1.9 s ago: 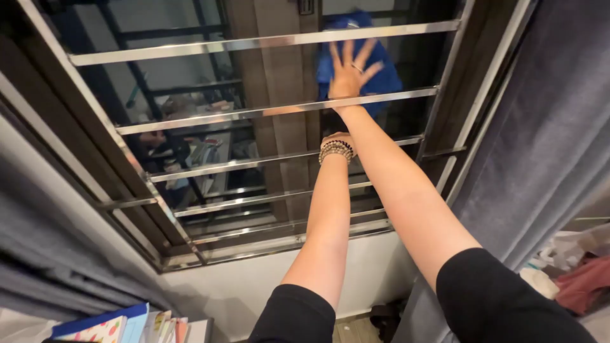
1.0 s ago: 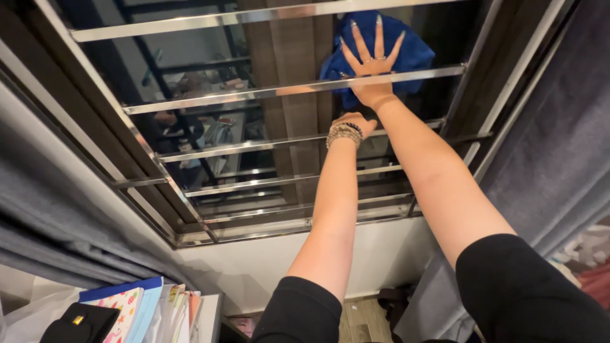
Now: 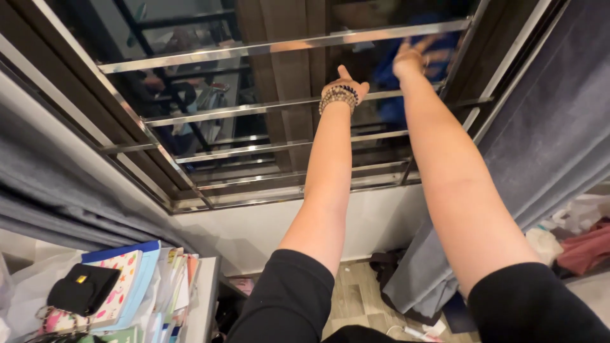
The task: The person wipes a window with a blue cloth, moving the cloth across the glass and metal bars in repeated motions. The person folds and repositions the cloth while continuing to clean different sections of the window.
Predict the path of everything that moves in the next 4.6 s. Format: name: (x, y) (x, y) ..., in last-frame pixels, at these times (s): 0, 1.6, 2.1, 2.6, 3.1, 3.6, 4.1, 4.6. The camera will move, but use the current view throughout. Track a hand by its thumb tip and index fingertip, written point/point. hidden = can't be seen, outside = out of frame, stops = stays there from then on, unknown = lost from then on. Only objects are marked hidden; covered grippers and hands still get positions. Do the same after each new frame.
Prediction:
blue cloth: (419, 59) (423, 46) (400, 48) (374, 50) (345, 53) (323, 83) (311, 118) (202, 126)
left hand: (365, 84)/(341, 67) (363, 86)/(350, 71) (366, 87)/(349, 74) (361, 90)/(359, 91) (368, 100)/(363, 94) (299, 121)/(297, 100) (232, 126)/(232, 110) (190, 139)/(195, 116)
right hand: (406, 41)/(435, 36) (413, 11)/(432, 1) unknown

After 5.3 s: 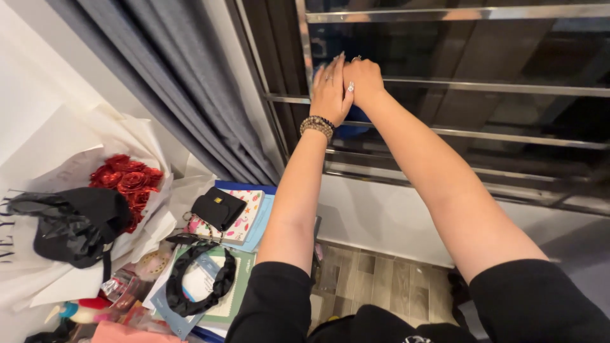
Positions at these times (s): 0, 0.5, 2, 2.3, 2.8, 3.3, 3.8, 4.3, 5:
blue cloth: (351, 100) (424, 114) (604, 104) (604, 95) (481, 173) (444, 176) (419, 170) (446, 209) (442, 225)
left hand: (353, 84)/(346, 55) (455, 81)/(421, 78) (583, 97)/outside (547, 117)/(579, 101) (479, 153)/(471, 146) (444, 138)/(442, 137) (448, 139)/(448, 137) (423, 171)/(427, 161) (391, 198)/(404, 189)
right hand: (348, 73)/(347, 68) (425, 76)/(421, 82) (605, 113)/outside (572, 133)/(584, 96) (490, 150)/(487, 158) (486, 126)/(476, 129) (459, 153)/(452, 149) (486, 150)/(481, 151) (476, 206)/(474, 195)

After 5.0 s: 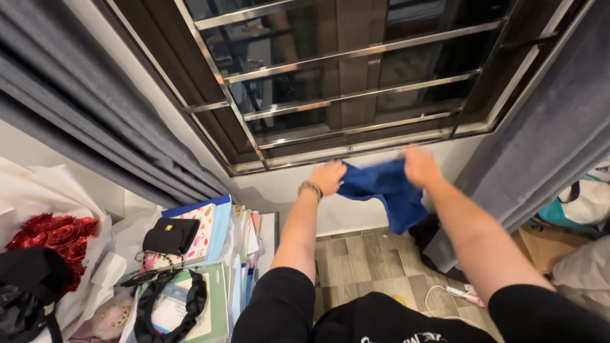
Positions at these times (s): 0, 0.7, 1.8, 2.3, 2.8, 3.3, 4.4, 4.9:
blue cloth: (385, 189) (377, 198) (354, 158) (344, 145) (344, 134) (364, 159) (356, 162) (351, 172)
left hand: (337, 181)/(345, 169) (370, 198)/(369, 181) (323, 118)/(322, 138) (329, 106)/(341, 113) (335, 110)/(335, 111) (319, 123)/(325, 120) (312, 144)/(300, 144) (326, 170)/(320, 161)
right hand: (405, 162)/(400, 154) (360, 173)/(360, 168) (374, 131)/(372, 138) (384, 168)/(388, 196) (353, 143)/(358, 128) (372, 113)/(369, 122) (381, 145)/(402, 138) (373, 160)/(374, 148)

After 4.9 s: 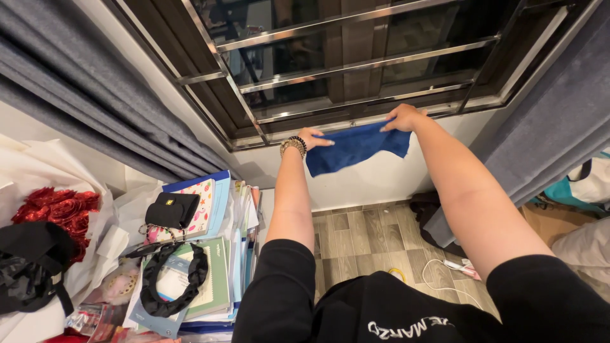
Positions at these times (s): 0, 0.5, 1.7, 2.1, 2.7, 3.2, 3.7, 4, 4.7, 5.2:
blue cloth: (357, 146) (357, 122) (342, 90) (326, 90) (281, 102) (354, 86) (445, 70) (453, 69) (356, 86) (280, 103)
left hand: (332, 144)/(325, 135) (332, 102)/(326, 94) (331, 85)/(338, 69) (302, 90)/(309, 75) (256, 97)/(256, 85) (340, 79)/(342, 69) (433, 62)/(436, 52) (443, 69)/(453, 45) (340, 86)/(342, 71) (264, 95)/(263, 86)
right hand: (381, 133)/(383, 121) (388, 89)/(392, 93) (359, 83)/(352, 65) (333, 85)/(321, 73) (286, 96)/(271, 84) (360, 82)/(350, 68) (456, 66)/(453, 47) (462, 59)/(462, 45) (364, 82)/(358, 67) (285, 103)/(275, 85)

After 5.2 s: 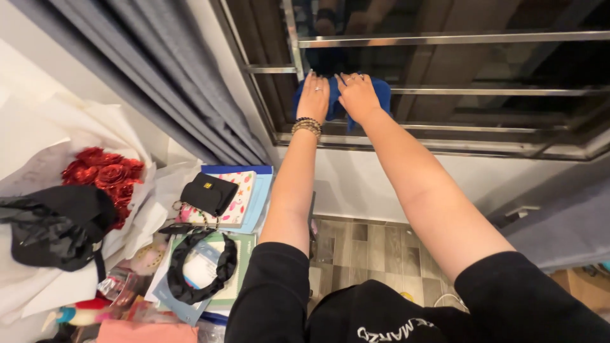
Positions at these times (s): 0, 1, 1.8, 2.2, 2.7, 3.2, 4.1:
blue cloth: (338, 98) (480, 104) (523, 105) (497, 108) (437, 105) (393, 104) (391, 107)
left hand: (325, 86)/(326, 77) (475, 101)/(479, 85) (511, 95)/(528, 77) (478, 100)/(485, 83) (419, 98)/(424, 83) (377, 97)/(380, 81) (394, 103)/(387, 82)
right hand: (342, 98)/(337, 78) (505, 110)/(496, 88) (539, 127)/(549, 85) (511, 127)/(520, 86) (447, 125)/(452, 84) (391, 121)/(398, 82) (392, 118)/(399, 89)

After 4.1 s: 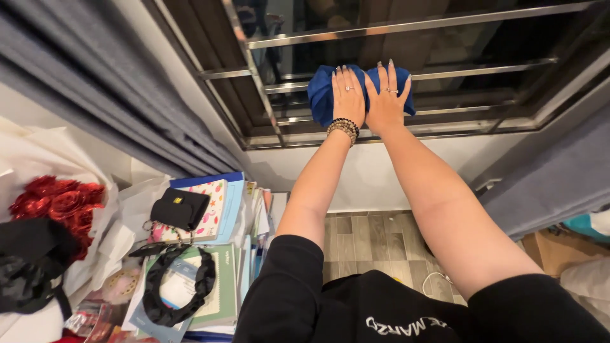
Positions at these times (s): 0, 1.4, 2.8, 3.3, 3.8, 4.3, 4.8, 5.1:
blue cloth: (358, 93) (472, 81) (318, 93) (368, 89) (434, 86) (462, 83) (409, 119) (362, 137)
left hand: (361, 90)/(352, 69) (472, 77)/(478, 59) (314, 92)/(312, 74) (368, 90)/(368, 71) (439, 84)/(444, 65) (459, 77)/(470, 65) (396, 132)/(400, 130) (354, 142)/(357, 143)
right hand: (361, 104)/(364, 74) (492, 87)/(491, 60) (339, 103)/(321, 75) (387, 98)/(378, 76) (455, 88)/(452, 71) (483, 91)/(481, 78) (418, 132)/(417, 123) (374, 152)/(370, 137)

